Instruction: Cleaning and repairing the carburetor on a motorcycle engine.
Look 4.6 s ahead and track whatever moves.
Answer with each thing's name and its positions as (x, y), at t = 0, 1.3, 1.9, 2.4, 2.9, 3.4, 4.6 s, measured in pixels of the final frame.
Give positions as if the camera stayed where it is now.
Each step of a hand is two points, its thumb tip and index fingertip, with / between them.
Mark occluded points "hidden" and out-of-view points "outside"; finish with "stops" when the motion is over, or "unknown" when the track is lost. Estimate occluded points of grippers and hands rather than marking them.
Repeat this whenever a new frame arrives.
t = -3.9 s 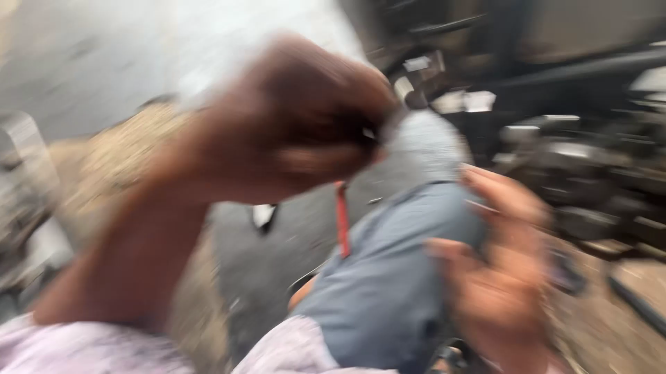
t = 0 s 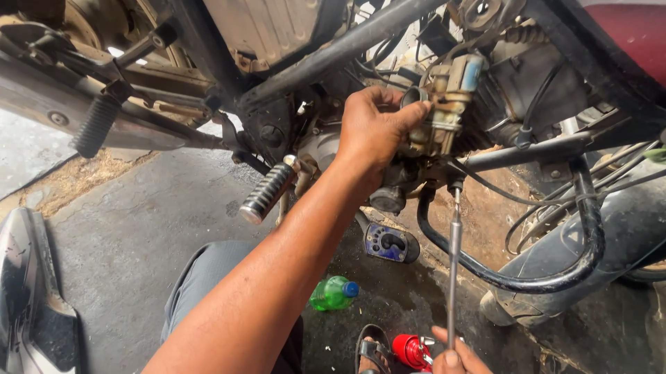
T-handle socket wrench with red grip: (453, 296) (430, 256) (449, 252) (443, 255) (447, 250) (435, 251) (431, 249)
metal carburetor: (445, 106) (462, 99) (461, 102) (461, 102) (462, 97) (461, 97) (450, 101)
left hand: (426, 105)/(413, 105) (417, 122)/(426, 107) (422, 130)/(426, 112) (423, 131)/(424, 112) (423, 131)/(426, 112) (426, 132)/(426, 113) (413, 134)/(416, 116)
right hand: (446, 353)/(441, 330) (427, 292)/(419, 277) (450, 300)/(458, 286) (446, 296)/(438, 283) (450, 295)/(453, 277) (436, 292)/(424, 278) (438, 262)/(424, 274)

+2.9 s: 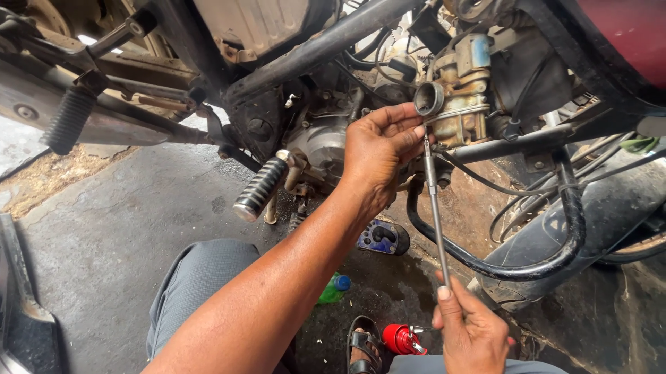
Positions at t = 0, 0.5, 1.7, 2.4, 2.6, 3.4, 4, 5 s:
T-handle socket wrench with red grip: (440, 247) (428, 248) (430, 248) (424, 244) (427, 246) (425, 246) (426, 247) (426, 258)
metal carburetor: (458, 96) (457, 96) (445, 99) (445, 105) (448, 105) (453, 106) (455, 105) (467, 95)
left hand: (419, 129)/(421, 110) (421, 130)/(421, 111) (408, 132)/(411, 114) (406, 134)/(412, 117) (408, 136)/(413, 119) (412, 136)/(416, 118) (425, 130)/(421, 119) (452, 154)/(434, 111)
right hand: (443, 291)/(445, 273) (429, 289)/(417, 274) (433, 260)/(419, 272) (422, 246)/(416, 250) (432, 237)/(414, 246) (429, 227)/(410, 236) (434, 224)/(418, 233) (414, 341)/(444, 319)

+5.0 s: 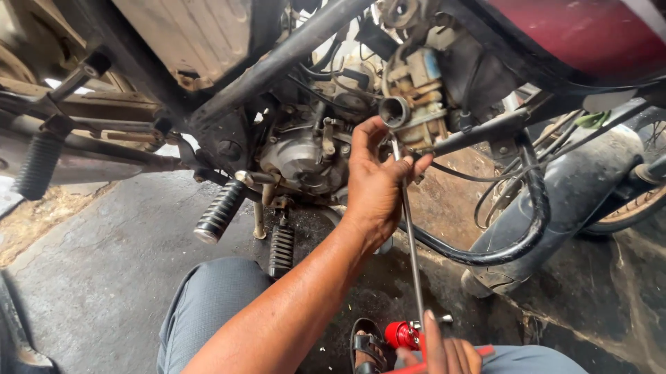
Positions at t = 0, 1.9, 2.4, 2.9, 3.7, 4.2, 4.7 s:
T-handle socket wrench with red grip: (413, 260) hidden hidden hidden (425, 260) (410, 259) (431, 257)
metal carburetor: (416, 102) (418, 101) (418, 101) (419, 98) (425, 100) (419, 100) (399, 104)
left hand: (411, 159)/(389, 120) (378, 98)/(417, 92) (378, 99)/(399, 88) (380, 94)/(400, 85) (389, 98)/(398, 85) (371, 99)/(418, 90) (351, 101)/(400, 97)

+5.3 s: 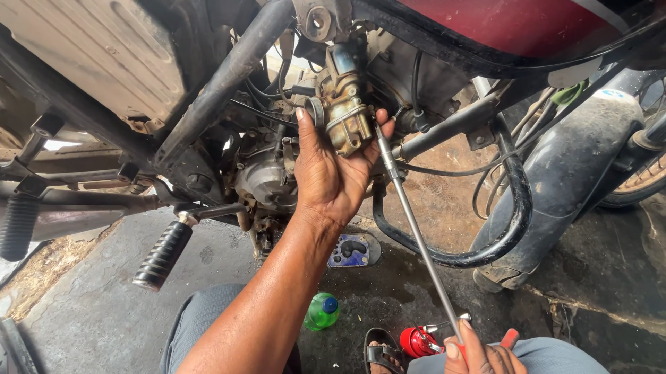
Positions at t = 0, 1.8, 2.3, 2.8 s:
left hand: (293, 113)/(345, 97) (309, 115)/(353, 102) (313, 111)/(350, 101) (316, 109)/(353, 99)

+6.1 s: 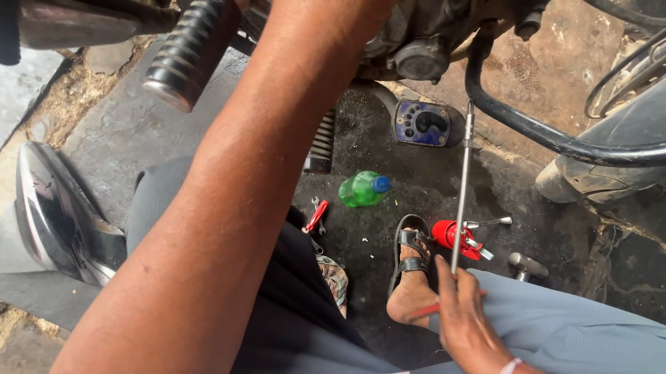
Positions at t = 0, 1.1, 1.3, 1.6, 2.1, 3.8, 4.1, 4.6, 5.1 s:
T-handle socket wrench with red grip: (460, 213) (392, 173) (368, 197) (368, 197) (368, 197) hidden hidden hidden hidden
patterned cloth rag: (332, 283) (332, 283) (332, 283) (314, 295) (411, 312) hidden outside outside outside
right hand: (447, 304)/(442, 258) (376, 230)/(381, 207) (345, 264)/(342, 257) (328, 298)/(327, 294) (431, 227)/(421, 211) (403, 134)/(385, 96) outside outside outside

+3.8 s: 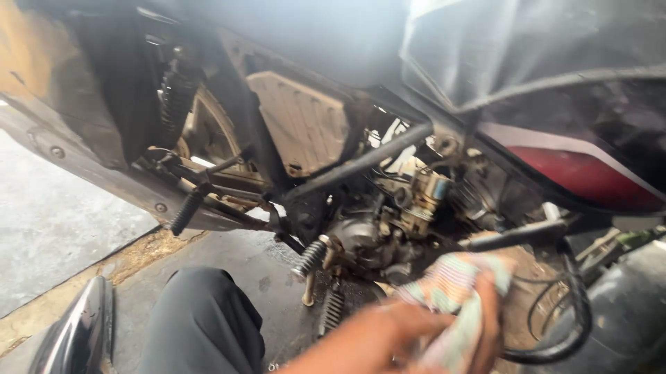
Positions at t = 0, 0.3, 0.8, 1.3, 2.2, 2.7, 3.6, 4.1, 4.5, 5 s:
patterned cloth rag: (456, 303) (352, 218) (342, 189) (349, 192) (342, 196) (367, 192) (352, 191) (350, 207) (352, 211) (351, 202)
left hand: (442, 351)/(452, 322) (329, 164)/(331, 143) (309, 178)/(312, 163) (314, 174)/(316, 167) (320, 196)/(318, 185) (339, 208)/(335, 190) (326, 193)/(324, 175) stops
right hand: (414, 318)/(406, 297) (380, 202)/(382, 195) (405, 157)/(404, 143) (384, 160)/(386, 151) (386, 155)/(391, 145) (378, 179)/(379, 172) (379, 177)/(382, 167) (390, 159)/(390, 156) (391, 169)/(399, 165) (390, 147)/(400, 141)

